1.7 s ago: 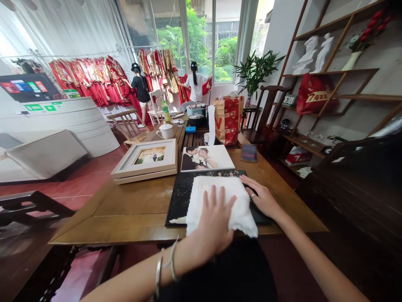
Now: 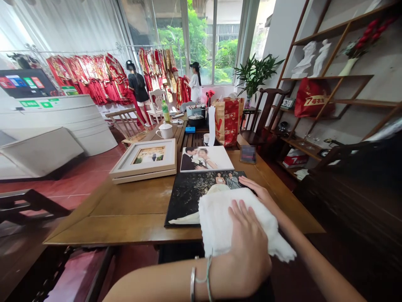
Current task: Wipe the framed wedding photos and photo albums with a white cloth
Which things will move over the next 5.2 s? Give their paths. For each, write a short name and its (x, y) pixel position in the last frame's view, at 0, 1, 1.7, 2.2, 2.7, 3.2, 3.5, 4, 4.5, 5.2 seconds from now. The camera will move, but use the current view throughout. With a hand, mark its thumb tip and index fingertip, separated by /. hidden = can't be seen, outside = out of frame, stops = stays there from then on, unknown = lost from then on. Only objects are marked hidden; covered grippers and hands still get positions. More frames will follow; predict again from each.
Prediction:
white cloth: (242, 220) (208, 187) (204, 202) (195, 210) (193, 181) (199, 229) (202, 186) (230, 214) (220, 180) (148, 193)
left hand: (262, 246)/(253, 210) (216, 202)/(224, 184) (207, 225)/(220, 196) (197, 233)/(213, 201) (198, 195)/(205, 180) (197, 256)/(217, 216) (209, 203)/(215, 185) (242, 239)/(246, 203) (231, 196)/(232, 177) (143, 215)/(159, 196)

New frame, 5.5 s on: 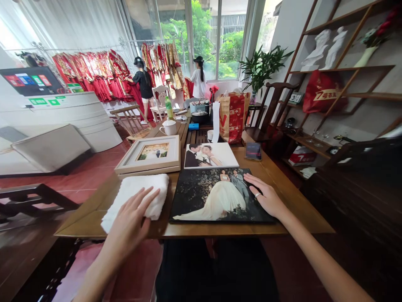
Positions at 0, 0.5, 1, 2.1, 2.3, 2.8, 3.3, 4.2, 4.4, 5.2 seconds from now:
white cloth: (137, 200) (133, 201) (133, 201) (133, 201) (133, 201) (133, 201) (133, 201) (133, 201) (133, 201) (163, 184)
dark wedding photo plaque with white back and stand: (222, 194) (224, 194) (222, 191) (255, 161) (261, 155) (225, 188) (217, 192) (219, 194) stops
left hand: (147, 214)/(161, 191) (185, 198)/(170, 184) (185, 192)/(186, 184) (189, 181)/(184, 174) (204, 189)/(204, 182) (183, 185)/(184, 182) (186, 189)/(177, 182) (186, 194)/(184, 188) (185, 195)/(185, 184) (156, 200)/(168, 191)

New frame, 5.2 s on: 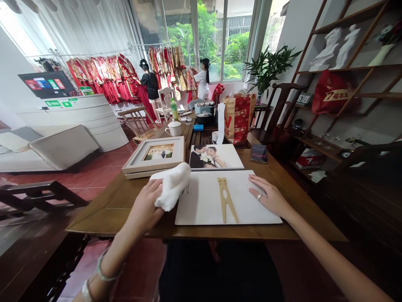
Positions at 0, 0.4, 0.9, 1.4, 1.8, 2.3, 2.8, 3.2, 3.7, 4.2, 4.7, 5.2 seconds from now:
white cloth: (170, 185) (194, 179) (197, 197) (201, 222) (205, 180) (218, 200) (228, 199) (231, 190) (247, 228) (237, 185) (244, 203) (248, 228)
left hand: (163, 201)/(174, 192) (200, 190)/(209, 178) (203, 211)/(212, 187) (203, 247)/(219, 206) (213, 189)/(217, 174) (223, 218)/(231, 189) (240, 222)/(241, 193) (244, 205)/(241, 181) (266, 259)/(263, 214) (249, 201)/(249, 179) (260, 222)/(254, 192) (265, 253)/(262, 213)
right hand: (250, 189)/(247, 179) (249, 191)/(246, 178) (249, 191)/(246, 179) (250, 190)/(246, 179) (251, 191)/(247, 178) (252, 191)/(248, 178) (252, 191)/(247, 179) (256, 188)/(247, 179) (257, 189)/(250, 179) (263, 189)/(250, 180) (258, 191)/(250, 181) (256, 189)/(248, 180)

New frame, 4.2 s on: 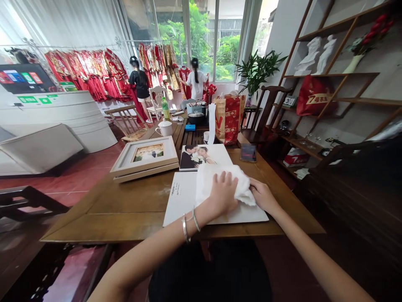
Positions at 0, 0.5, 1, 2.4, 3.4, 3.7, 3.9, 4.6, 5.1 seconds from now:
white cloth: (224, 185) (231, 202) (235, 226) (202, 183) (188, 214) (183, 194) (184, 181) (188, 184) (190, 227)
left hand: (236, 199)/(237, 178) (246, 220)/(240, 191) (250, 250)/(248, 211) (211, 194)/(212, 175) (184, 239)/(207, 202) (185, 208)/(196, 185) (189, 191)/(193, 176) (190, 198)/(198, 179) (193, 252)/(210, 212)

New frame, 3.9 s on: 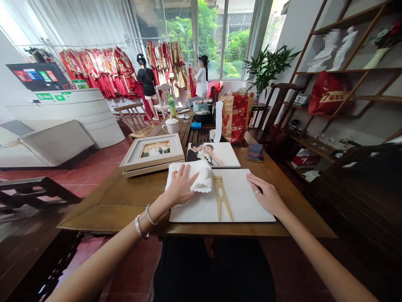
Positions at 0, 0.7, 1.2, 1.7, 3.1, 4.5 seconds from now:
white cloth: (190, 178) (194, 181) (196, 223) (193, 178) (215, 188) (238, 209)
left hand: (195, 188)/(199, 173) (196, 195)/(203, 176) (199, 247)/(216, 209) (199, 190)/(205, 173) (222, 206)/(225, 180) (251, 235)/(254, 201)

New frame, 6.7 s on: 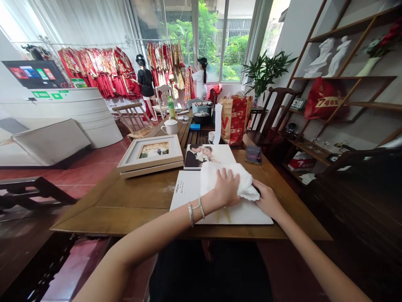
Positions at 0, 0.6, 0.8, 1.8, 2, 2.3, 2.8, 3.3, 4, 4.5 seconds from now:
white cloth: (227, 181) (227, 186) (226, 182) (221, 204) (227, 223) (216, 181) (212, 227) (203, 182) (197, 182) (196, 216)
left hand: (239, 198)/(238, 175) (239, 203)/(238, 177) (237, 198)/(235, 174) (233, 230)/(238, 197) (239, 252)/(244, 210) (225, 193)/(227, 174) (222, 260)/(231, 209) (210, 196)/(215, 179) (206, 195)/(210, 176) (197, 244)/(214, 203)

